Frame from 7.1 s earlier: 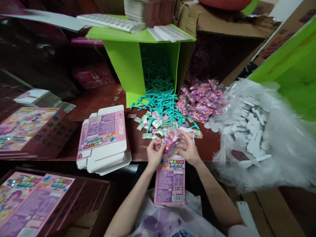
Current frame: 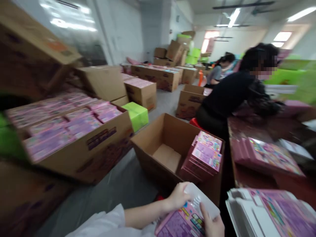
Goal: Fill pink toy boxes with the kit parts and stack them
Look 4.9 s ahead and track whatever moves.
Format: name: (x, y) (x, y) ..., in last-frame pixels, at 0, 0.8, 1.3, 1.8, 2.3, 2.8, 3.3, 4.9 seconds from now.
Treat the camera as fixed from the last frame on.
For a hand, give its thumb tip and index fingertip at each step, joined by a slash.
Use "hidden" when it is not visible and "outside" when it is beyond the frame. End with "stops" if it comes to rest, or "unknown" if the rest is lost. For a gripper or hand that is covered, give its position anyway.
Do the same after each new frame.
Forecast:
pink toy box: (185, 217) outside outside outside outside outside outside outside
left hand: (192, 201)/(194, 196) outside outside outside outside outside outside outside

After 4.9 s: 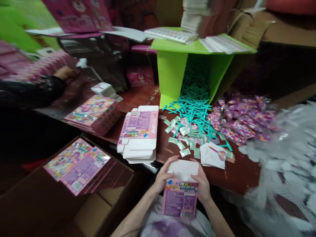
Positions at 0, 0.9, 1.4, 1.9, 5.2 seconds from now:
pink toy box: (181, 193) (80, 225) hidden (16, 113) (140, 106)

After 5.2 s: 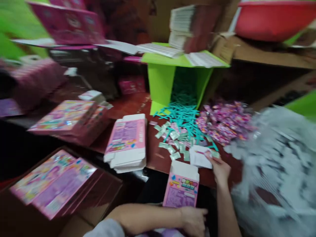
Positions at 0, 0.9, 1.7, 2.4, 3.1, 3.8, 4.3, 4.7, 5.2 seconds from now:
bag of colorful beads: hidden hidden hidden hidden (222, 132) (228, 137) (210, 143) (215, 140) (195, 164)
white plastic grid plate: hidden hidden hidden (247, 162) (244, 160) (242, 158) (203, 161) (178, 158) hidden
teal plastic tool: hidden (169, 134) (170, 128) (166, 130) (180, 129) (183, 163) hidden hidden hidden
small sachet: hidden (161, 133) (159, 131) (158, 131) (173, 128) hidden hidden hidden hidden
right hand: (208, 153)/(211, 155) (232, 160)/(226, 153) (235, 154)/(231, 149) (248, 160)/(241, 155) (225, 132)/(227, 132) (232, 140)/(231, 139) (217, 137)/(209, 141) (219, 141)/(214, 139) (199, 163)/(195, 160)

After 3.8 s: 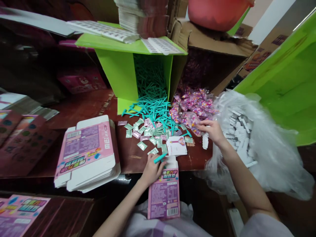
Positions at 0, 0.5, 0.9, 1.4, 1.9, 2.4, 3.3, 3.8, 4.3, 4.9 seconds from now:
pink toy box: (164, 191) (164, 190) (163, 190) (163, 188) (162, 191) (160, 192) (149, 206) (133, 209) outside outside
pink toy box: (86, 150) (86, 150) (86, 150) (86, 150) (86, 150) (86, 150) (86, 150) (86, 150) (86, 150) (95, 149)
bag of colorful beads: (194, 124) (178, 134) (183, 130) (170, 157) (168, 163) hidden hidden hidden hidden hidden
white plastic grid plate: (205, 140) (174, 153) (153, 155) hidden hidden hidden hidden hidden hidden hidden
left hand: (164, 161)/(166, 158) (158, 160)/(157, 144) (145, 151)/(139, 149) (154, 160)/(153, 162) (151, 167)/(151, 172) (142, 173)/(150, 174) (142, 176)/(143, 175) (122, 206)/(119, 198) outside (52, 171)/(46, 162)
right hand: (196, 126)/(196, 126) (183, 127)/(177, 132) (187, 130)/(183, 129) (173, 155)/(169, 153) (165, 160)/(165, 153) (178, 165)/(177, 157) (158, 172)/(159, 168) (171, 178)/(165, 163) (145, 166)/(144, 162) (113, 151)/(117, 141)

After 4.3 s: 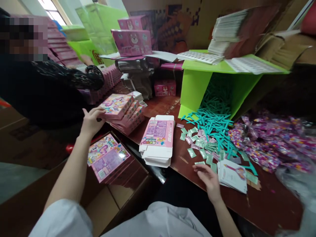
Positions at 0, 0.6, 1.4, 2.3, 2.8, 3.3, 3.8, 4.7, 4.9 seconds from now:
pink toy box: (158, 134) (165, 136) (198, 193) (193, 202) (224, 202) (204, 207) (217, 214) stops
white instruction leaflet: (233, 175) (233, 175) (233, 175) (233, 175) (232, 170) (238, 173) (223, 187) hidden hidden
left hand: (105, 115)/(104, 111) (149, 139)/(147, 132) (192, 170)/(192, 158) (193, 172)/(190, 172) (234, 205)/(228, 190) outside outside (208, 140)/(206, 137) (213, 136)/(210, 136)
right hand: (199, 172)/(197, 168) (178, 144)/(181, 138) (216, 181)/(214, 174) (207, 179)/(205, 184) (238, 174)/(248, 174) (251, 178)/(249, 179) (229, 187)/(228, 187) outside outside

